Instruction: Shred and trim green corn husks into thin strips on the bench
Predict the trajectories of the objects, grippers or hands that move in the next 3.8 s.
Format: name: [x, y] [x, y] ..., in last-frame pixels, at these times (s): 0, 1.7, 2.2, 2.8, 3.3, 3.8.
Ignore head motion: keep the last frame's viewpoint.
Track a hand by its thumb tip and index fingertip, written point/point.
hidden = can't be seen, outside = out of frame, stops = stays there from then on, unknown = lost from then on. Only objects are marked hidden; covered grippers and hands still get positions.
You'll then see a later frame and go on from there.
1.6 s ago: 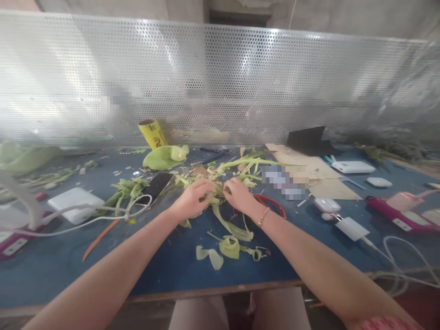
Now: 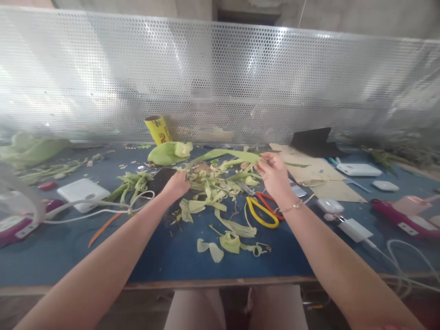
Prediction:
long green corn husk leaf: [221, 153] [212, 214] [218, 218] [223, 231] [217, 233] [225, 233]
left hand: [186, 180]/[189, 177] [221, 188]/[215, 188] [225, 192]/[219, 192] [223, 189]/[222, 186] [220, 190]/[222, 188] [226, 193]/[223, 191]

